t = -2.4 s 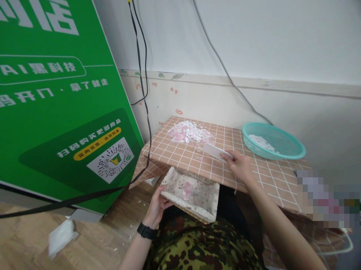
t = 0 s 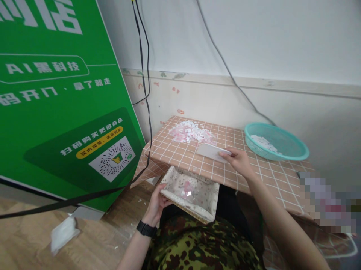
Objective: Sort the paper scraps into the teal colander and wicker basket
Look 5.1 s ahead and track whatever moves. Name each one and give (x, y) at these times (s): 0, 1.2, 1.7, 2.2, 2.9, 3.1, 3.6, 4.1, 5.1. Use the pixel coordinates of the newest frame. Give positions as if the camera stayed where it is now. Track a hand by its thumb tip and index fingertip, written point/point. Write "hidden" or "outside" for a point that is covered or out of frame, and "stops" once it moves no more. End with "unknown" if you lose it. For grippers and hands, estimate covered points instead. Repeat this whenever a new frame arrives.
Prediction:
white plastic scraper card: (212, 152) (205, 152) (205, 165) (229, 145) (218, 151) (215, 146) (213, 146) (218, 151) (205, 169)
right hand: (221, 153)/(220, 153) (212, 151)/(210, 152) (213, 169)/(207, 167) (234, 147)/(233, 146) (227, 151)/(225, 152) (224, 147)/(222, 146) (222, 147)/(220, 147) (227, 153)/(224, 153) (216, 172)/(210, 170)

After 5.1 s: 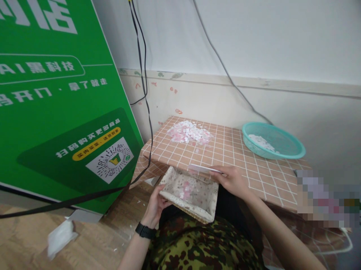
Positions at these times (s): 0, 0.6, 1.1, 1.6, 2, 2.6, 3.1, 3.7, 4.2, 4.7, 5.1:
white plastic scraper card: (204, 170) (206, 152) (203, 160) (212, 160) (213, 162) (215, 157) (213, 157) (201, 159) (199, 166) (218, 149) (210, 145)
right hand: (214, 172)/(208, 170) (214, 152)/(211, 151) (213, 160)/(209, 160) (218, 160)/(217, 162) (220, 162)/(219, 163) (223, 157)/(222, 158) (220, 156)/(219, 158) (208, 160)/(205, 160) (209, 165)/(206, 166) (226, 151)/(224, 151) (219, 149)/(216, 147)

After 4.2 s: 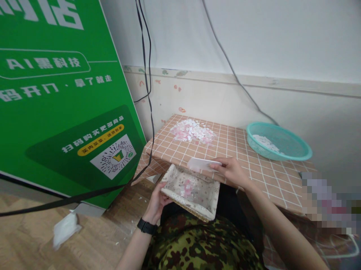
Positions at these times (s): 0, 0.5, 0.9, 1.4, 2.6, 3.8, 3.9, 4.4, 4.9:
cloth-lined wicker basket: (191, 191) (191, 191) (191, 192) (192, 194) (194, 194) (190, 191) (190, 191) (195, 195) (200, 200)
white plastic scraper card: (202, 165) (221, 148) (213, 144) (206, 141) (216, 161) (206, 161) (205, 167) (229, 142) (222, 136)
left hand: (165, 183)/(170, 182) (166, 183)/(170, 183) (166, 183)/(170, 183) (167, 186)/(170, 186) (169, 185)/(172, 184) (165, 183)/(169, 182) (165, 183)/(169, 182) (171, 189)/(173, 189) (175, 193)/(177, 191)
right hand: (213, 164)/(209, 165) (229, 150)/(227, 150) (222, 148)/(220, 147) (215, 143)/(212, 141) (228, 165)/(222, 162) (215, 164)/(209, 162) (216, 171)/(209, 168) (234, 145)/(233, 142) (230, 140)/(229, 137)

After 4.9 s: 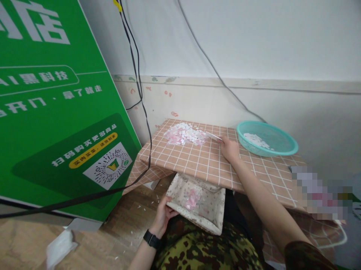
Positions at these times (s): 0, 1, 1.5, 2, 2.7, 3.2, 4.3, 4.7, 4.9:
white plastic scraper card: (214, 137) (219, 140) (216, 145) (211, 150) (205, 147) (205, 154) (215, 140) (204, 145) (205, 147)
left hand: (171, 198)/(174, 196) (168, 195)/(172, 193) (167, 195)/(172, 193) (168, 194)/(173, 194) (170, 194)/(175, 194) (166, 191)/(171, 191) stops
right hand: (221, 140)/(220, 138) (227, 139)/(229, 145) (223, 141)/(222, 143) (218, 146)/(217, 146) (212, 145)/(210, 146) (212, 151)/(211, 152) (222, 139)/(220, 141) (213, 146)/(211, 146) (215, 145)/(214, 147)

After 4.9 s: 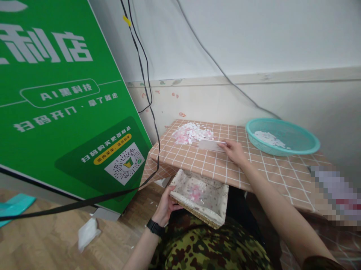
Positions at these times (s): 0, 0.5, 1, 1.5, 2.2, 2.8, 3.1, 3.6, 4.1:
cloth-lined wicker basket: (200, 197) (199, 197) (198, 196) (198, 196) (196, 196) (193, 193) (192, 191) (189, 190) (189, 190)
white plastic scraper card: (211, 146) (206, 145) (207, 145) (205, 145) (211, 148) (207, 160) (201, 167) (205, 152) (202, 154)
left hand: (174, 187)/(178, 188) (173, 187)/(178, 188) (172, 187)/(177, 187) (171, 188)/(176, 187) (170, 188)/(175, 187) (168, 186)/(173, 186) (168, 184)/(172, 183) stops
right hand: (221, 144)/(220, 146) (217, 145)/(215, 146) (215, 142)/(215, 144) (213, 141)/(216, 145) (221, 149)/(221, 151) (217, 164)/(214, 162) (212, 171)/(207, 168) (213, 154)/(212, 153) (210, 156)/(208, 156)

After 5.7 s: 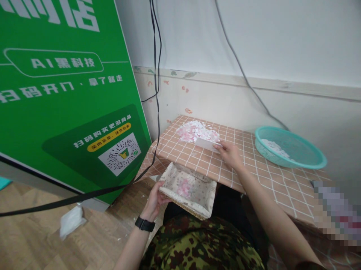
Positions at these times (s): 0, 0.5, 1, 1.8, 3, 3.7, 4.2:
white plastic scraper card: (208, 146) (207, 150) (201, 165) (216, 149) (217, 155) (210, 163) (205, 164)
right hand: (216, 146)/(215, 146) (216, 148)/(214, 150) (214, 163)/(210, 164) (226, 150)/(224, 151) (227, 158)/(224, 158) (222, 167)/(219, 167) (217, 165)/(214, 165)

